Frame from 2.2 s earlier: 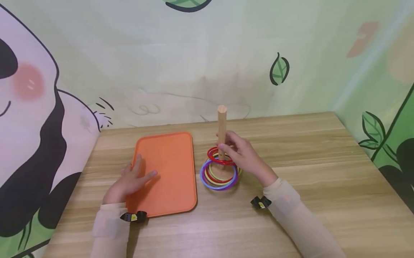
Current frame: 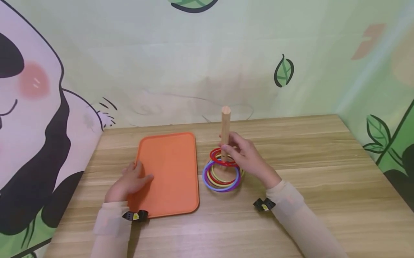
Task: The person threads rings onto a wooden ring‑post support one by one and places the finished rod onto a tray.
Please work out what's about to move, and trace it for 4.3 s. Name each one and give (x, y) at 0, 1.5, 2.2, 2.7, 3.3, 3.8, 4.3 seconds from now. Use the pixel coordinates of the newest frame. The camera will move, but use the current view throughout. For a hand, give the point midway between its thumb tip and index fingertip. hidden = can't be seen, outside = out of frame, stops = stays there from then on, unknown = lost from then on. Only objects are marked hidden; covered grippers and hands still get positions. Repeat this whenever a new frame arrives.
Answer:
orange plastic tray: (166, 174) (180, 174) (196, 177) (209, 175) (218, 175) (223, 175) (228, 175)
wooden post with colored rings: (224, 158) (233, 151) (234, 150) (231, 153) stops
left hand: (150, 164) (160, 165) (173, 168) (184, 168) (192, 167) unknown
right hand: (217, 142) (226, 135) (228, 134) (225, 136) (226, 138) stops

